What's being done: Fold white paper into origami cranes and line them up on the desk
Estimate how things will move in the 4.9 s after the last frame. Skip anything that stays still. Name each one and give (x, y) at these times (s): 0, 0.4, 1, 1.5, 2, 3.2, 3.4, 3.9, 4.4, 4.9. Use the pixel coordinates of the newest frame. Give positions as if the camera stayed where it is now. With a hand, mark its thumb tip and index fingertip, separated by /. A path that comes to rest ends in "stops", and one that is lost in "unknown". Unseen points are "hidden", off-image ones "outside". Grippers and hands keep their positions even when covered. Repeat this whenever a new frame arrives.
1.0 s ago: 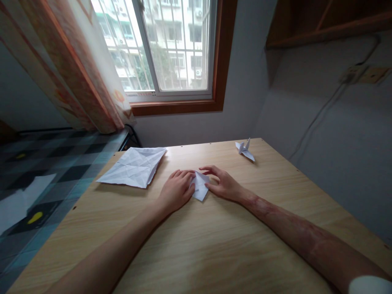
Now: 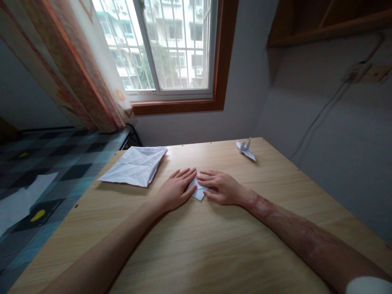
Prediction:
small folded white origami paper: (198, 188) (198, 187) (199, 186) (195, 184) (202, 184) (204, 184) (203, 184) (204, 184) (205, 184) (201, 186)
left hand: (196, 186)/(200, 173) (195, 189)/(199, 173) (192, 184)/(198, 171) (187, 178)/(190, 179) (198, 187)/(197, 187) (191, 185)/(198, 186) (192, 185)/(198, 186) (192, 186)/(198, 186) (193, 185)/(199, 185) (197, 193)/(198, 187)
right hand: (205, 194)/(193, 184) (208, 192)/(202, 198) (208, 183)/(199, 173) (207, 184)/(204, 184) (208, 180)/(206, 174) (211, 175)/(210, 174) (210, 175)/(209, 176) (210, 177)/(211, 178) (215, 170)/(213, 181) (205, 189)/(198, 187)

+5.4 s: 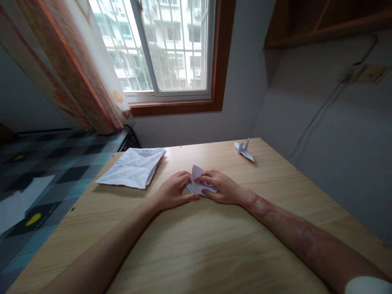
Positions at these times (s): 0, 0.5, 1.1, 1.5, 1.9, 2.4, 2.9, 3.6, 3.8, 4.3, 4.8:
small folded white origami paper: (197, 183) (196, 181) (195, 179) (195, 180) (196, 180) (192, 187) (190, 186) (188, 187) (188, 187) (192, 182) (197, 178)
right hand: (203, 191)/(195, 184) (201, 195)/(198, 187) (200, 191)/(205, 192) (200, 188)/(203, 188) (204, 183)/(202, 171) (202, 191)/(196, 185) (202, 194)/(194, 184) (200, 203)/(192, 194) (200, 204)/(192, 193) (204, 194)/(195, 191) (206, 188)/(199, 180)

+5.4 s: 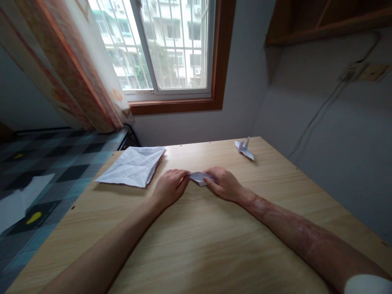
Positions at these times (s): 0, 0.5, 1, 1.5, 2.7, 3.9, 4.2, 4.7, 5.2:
small folded white origami paper: (198, 178) (199, 182) (201, 192) (198, 184) (201, 181) stops
left hand: (189, 178)/(191, 178) (191, 177)/(191, 173) (192, 188)/(197, 190) (191, 184)/(194, 184) (192, 187)/(199, 179) stops
right hand: (204, 180)/(202, 176) (205, 175)/(202, 171) (202, 185)/(202, 181) (202, 187)/(202, 184) (203, 183)/(203, 172) (204, 181)/(205, 172) (204, 180)/(206, 172) (210, 177)/(207, 171) (210, 172)/(208, 169)

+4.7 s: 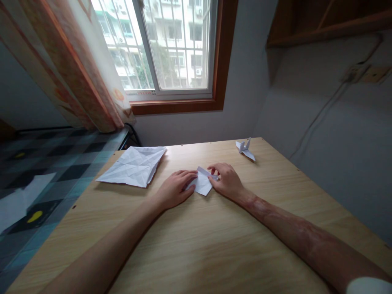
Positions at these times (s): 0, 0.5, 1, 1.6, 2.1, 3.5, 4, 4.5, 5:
small folded white origami paper: (203, 181) (204, 182) (201, 181) (196, 182) (192, 178) (191, 184) (193, 188) (201, 187) (199, 182)
left hand: (194, 186)/(200, 179) (193, 188)/(199, 180) (192, 183)/(194, 180) (188, 179)/(189, 179) (198, 189)/(197, 177) (180, 171)/(183, 174) (184, 175)/(186, 170) (194, 191)/(197, 185) (196, 187)/(197, 185)
right hand: (210, 177)/(208, 172) (211, 173)/(209, 170) (210, 179)/(205, 174) (202, 191)/(193, 185) (201, 192)/(193, 184) (203, 190)/(194, 184) (202, 192)/(200, 189) (206, 183)/(206, 183) (203, 187)/(204, 188)

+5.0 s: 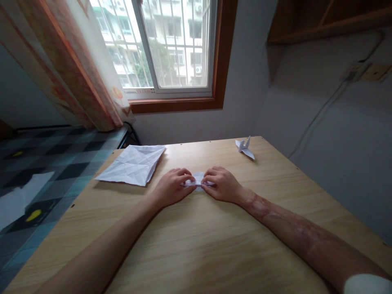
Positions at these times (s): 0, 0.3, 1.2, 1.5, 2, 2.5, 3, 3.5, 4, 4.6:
right hand: (202, 186)/(203, 187) (204, 184)/(204, 185) (204, 183)/(198, 177) (203, 184)/(199, 182) (202, 184)/(201, 183) (202, 183)/(202, 183) (203, 183)/(202, 179) (203, 185)/(202, 183) (202, 182)/(202, 182) (204, 181)/(203, 178)

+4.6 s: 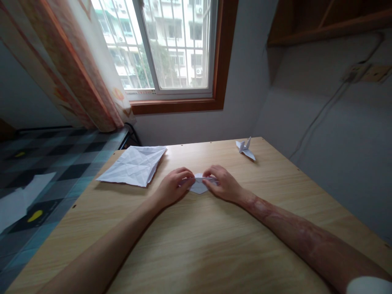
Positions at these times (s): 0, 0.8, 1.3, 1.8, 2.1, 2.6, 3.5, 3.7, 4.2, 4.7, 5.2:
left hand: (195, 180)/(195, 183) (193, 180)/(195, 179) (192, 181)/(194, 180) (197, 189)/(200, 189) (196, 185)/(198, 188) stops
right hand: (205, 181)/(204, 178) (206, 180)/(206, 180) (206, 180)/(203, 177) (202, 190)/(203, 187) (203, 186)/(203, 186) (204, 184)/(199, 174) (204, 186)/(200, 185) (203, 188)/(200, 185) (201, 189)/(198, 186) (202, 184)/(202, 186) (202, 185)/(204, 186)

